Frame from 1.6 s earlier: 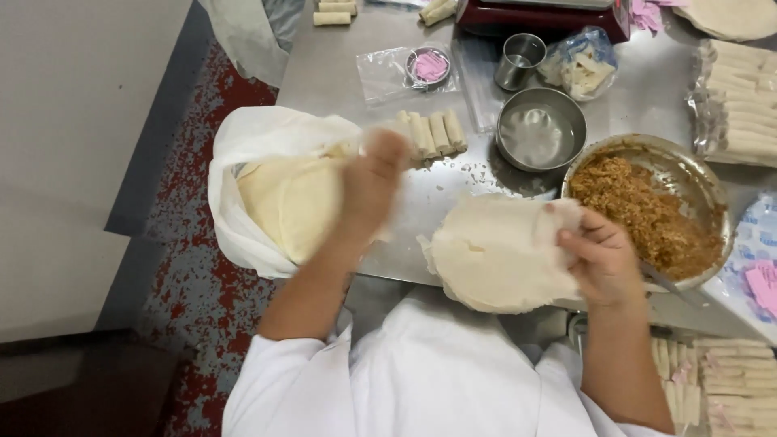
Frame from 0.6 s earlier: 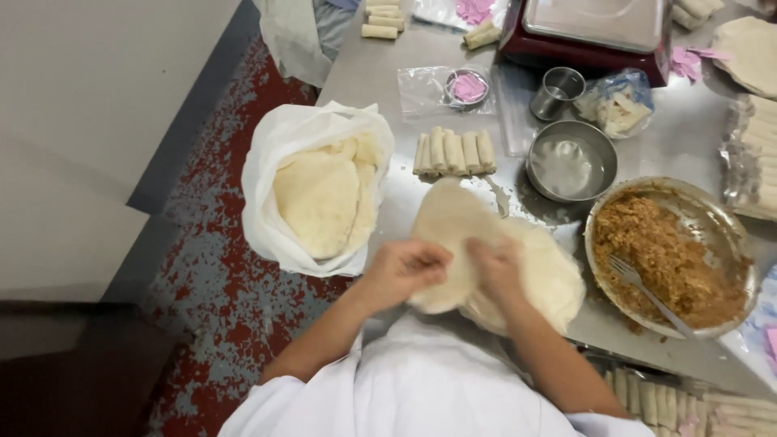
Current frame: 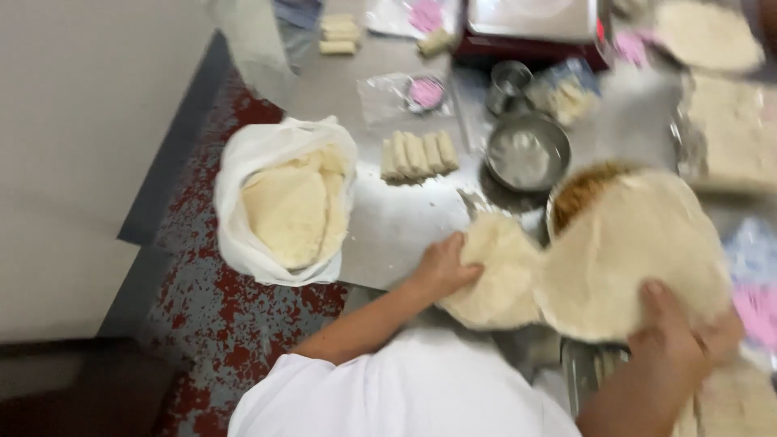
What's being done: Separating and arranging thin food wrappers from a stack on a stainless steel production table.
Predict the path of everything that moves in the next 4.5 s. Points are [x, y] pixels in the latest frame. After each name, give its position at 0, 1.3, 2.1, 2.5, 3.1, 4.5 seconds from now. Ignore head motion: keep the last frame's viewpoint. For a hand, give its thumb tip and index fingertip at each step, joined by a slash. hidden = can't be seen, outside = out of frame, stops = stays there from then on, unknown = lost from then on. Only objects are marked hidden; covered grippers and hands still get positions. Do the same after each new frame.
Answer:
white plastic bag: [282, 198] [252, 202] [288, 200] [296, 193] [292, 198] [292, 198]
stack of round wrappers: [631, 255] [494, 237] [443, 246] [450, 245] [455, 245] [430, 263]
loose pile of wrappers: [495, 274] [298, 217] [326, 217] stops
left hand: [480, 267]/[464, 251] [293, 221]/[275, 178] [246, 184]/[238, 167] [369, 153]/[355, 167] [418, 263]/[419, 255] [387, 252]/[415, 259]
right hand: [652, 282]/[709, 278] [522, 237]/[526, 215] [441, 271]/[417, 257] [441, 270]/[419, 256] [448, 252]/[442, 249] [450, 244]/[452, 243]

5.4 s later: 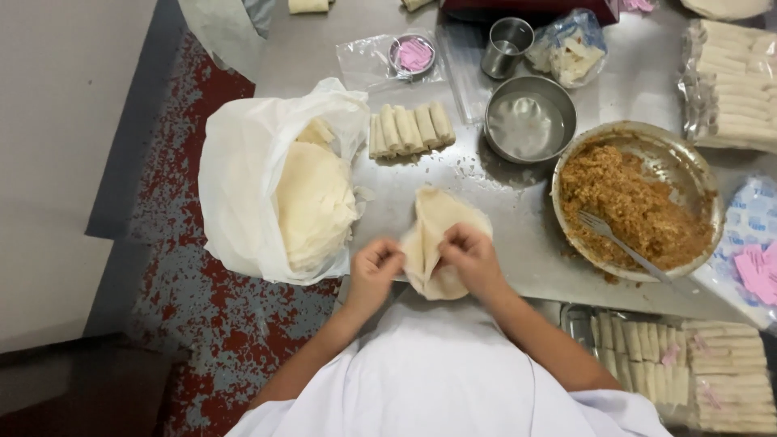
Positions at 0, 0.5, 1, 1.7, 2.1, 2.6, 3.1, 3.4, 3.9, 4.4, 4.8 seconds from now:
white plastic bag: [276, 186] [276, 186] [276, 186] [276, 186] [276, 186] [276, 186] [276, 186] [276, 186] [276, 186] [276, 186] [249, 177]
stack of round wrappers: [444, 243] [437, 227] [428, 242] [435, 235] [434, 242] [427, 250] [423, 248] [421, 248] [417, 242] [424, 240] [424, 240]
thin torn wrapper: hidden hidden hidden hidden hidden [436, 262] [428, 259] [453, 268] [557, 255] [572, 235] [295, 222]
left hand: [404, 257]/[406, 256] [399, 235]/[402, 236] [398, 252]/[386, 233] [414, 268]/[414, 267] [420, 270]/[410, 244] [408, 267]/[413, 244] [402, 238]/[413, 236] [388, 225]/[392, 228] [378, 224]/[368, 241] [382, 246]/[373, 226] [232, 243]/[219, 200]
right hand: [440, 247]/[440, 247] [557, 238]/[553, 209] [589, 218]/[588, 198] [428, 259]/[427, 246] [434, 259]/[429, 259] [444, 232]/[436, 222] [442, 242]/[437, 231] [493, 255]/[486, 249] [650, 264]/[640, 245] [586, 221]/[575, 210] [325, 167]/[315, 158]

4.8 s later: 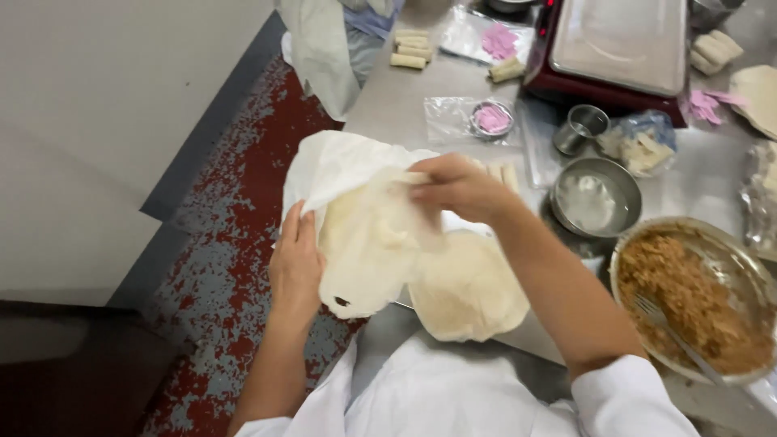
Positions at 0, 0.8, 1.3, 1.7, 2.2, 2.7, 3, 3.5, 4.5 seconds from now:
white plastic bag: [334, 194] [347, 207] stops
left hand: [314, 249]/[314, 209] [421, 329]/[424, 321] [444, 317]/[446, 315] [446, 317]/[438, 319] [434, 292]/[436, 288] [461, 307]/[456, 284] [450, 283]/[456, 283] [460, 273]/[451, 282] [448, 305]/[456, 300]
right hand: [415, 201]/[407, 191] [450, 298]/[446, 292] [462, 331]/[459, 322] [467, 316]/[463, 304] [484, 303]/[475, 284] [470, 300]/[460, 295] [476, 300]/[470, 282] [493, 286]/[488, 282] [494, 311]/[491, 300]

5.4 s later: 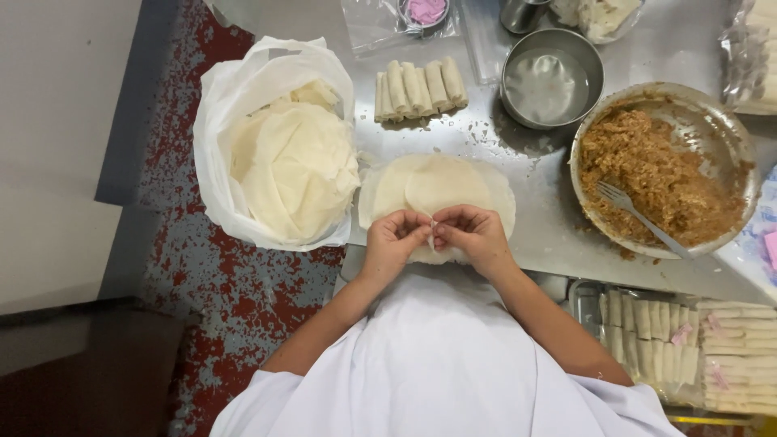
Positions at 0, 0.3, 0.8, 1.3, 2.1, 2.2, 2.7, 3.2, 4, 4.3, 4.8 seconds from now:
thin translucent wrapper: hidden hidden hidden hidden hidden hidden hidden hidden [434, 201] [437, 202] [425, 221]
left hand: [430, 227]/[429, 222] [442, 241]/[438, 228] [428, 232]/[426, 234] [425, 230]/[429, 233] [397, 191]/[409, 185] [399, 188]/[409, 183] [423, 202]/[424, 192] [419, 185]/[421, 189] [405, 183]/[415, 169] [407, 194]/[419, 179] [406, 179]/[411, 180]
right hand: [435, 231]/[433, 222] [438, 232]/[439, 221] [437, 236]/[436, 220] [448, 229]/[443, 219] [425, 236]/[417, 232] [433, 217]/[428, 210] [433, 196]/[435, 190] [432, 203]/[433, 191] [463, 191]/[455, 172] [461, 174]/[456, 160] [440, 199]/[435, 190]

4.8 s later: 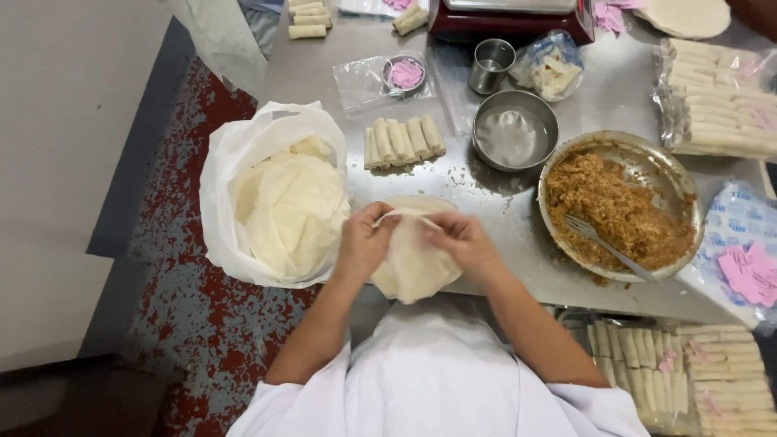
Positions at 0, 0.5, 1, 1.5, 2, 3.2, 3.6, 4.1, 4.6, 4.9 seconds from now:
stack of round wrappers: [415, 249] [411, 248] [411, 248] [411, 248] [414, 242] [418, 245] [418, 241] [418, 242] [433, 261] [420, 244]
thin translucent wrapper: [413, 252] [521, 252] [421, 265] [290, 219] [296, 213] stops
left hand: [394, 216]/[399, 217] [248, 195]/[255, 201] [439, 254]/[432, 212] [249, 198]/[232, 191] [336, 231]/[324, 219] [416, 299]/[393, 281] [398, 283]/[390, 269] [404, 284]/[405, 279] [399, 291]/[389, 259] [377, 260]/[384, 252]
right hand: [426, 233]/[420, 226] [562, 240]/[553, 229] [423, 263]/[435, 255] [451, 235]/[448, 227] [415, 273]/[411, 271] [398, 289]/[395, 276] [403, 276]/[400, 268] [394, 296]/[395, 246] [450, 246]/[437, 225] [444, 232]/[434, 211]

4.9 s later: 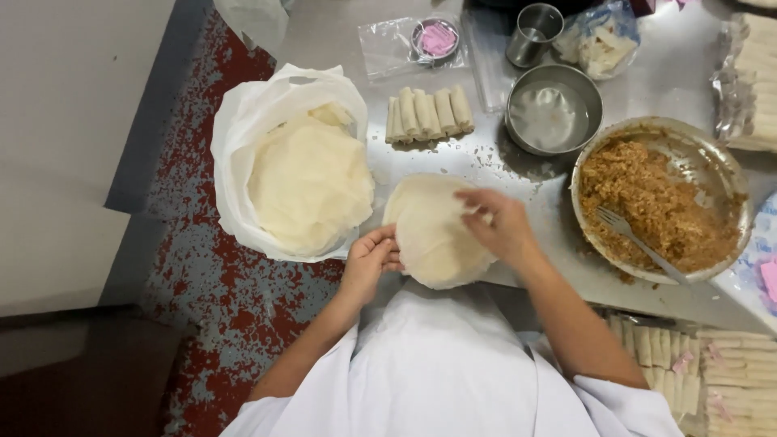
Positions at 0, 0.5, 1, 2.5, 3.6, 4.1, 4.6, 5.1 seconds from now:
left hand: [392, 243]/[401, 235] [415, 237]/[423, 228] [408, 243]/[420, 235] [425, 251]/[429, 249] [406, 227]/[416, 223] [424, 231]/[427, 233] [424, 232]/[421, 230] [413, 219]/[420, 211]
right hand: [466, 220]/[457, 197] [444, 251]/[441, 243] [458, 240]/[456, 234] [438, 256]/[438, 244] [467, 268]/[466, 265] [432, 234]/[433, 229] [445, 233]/[442, 222] [467, 225]/[459, 212]

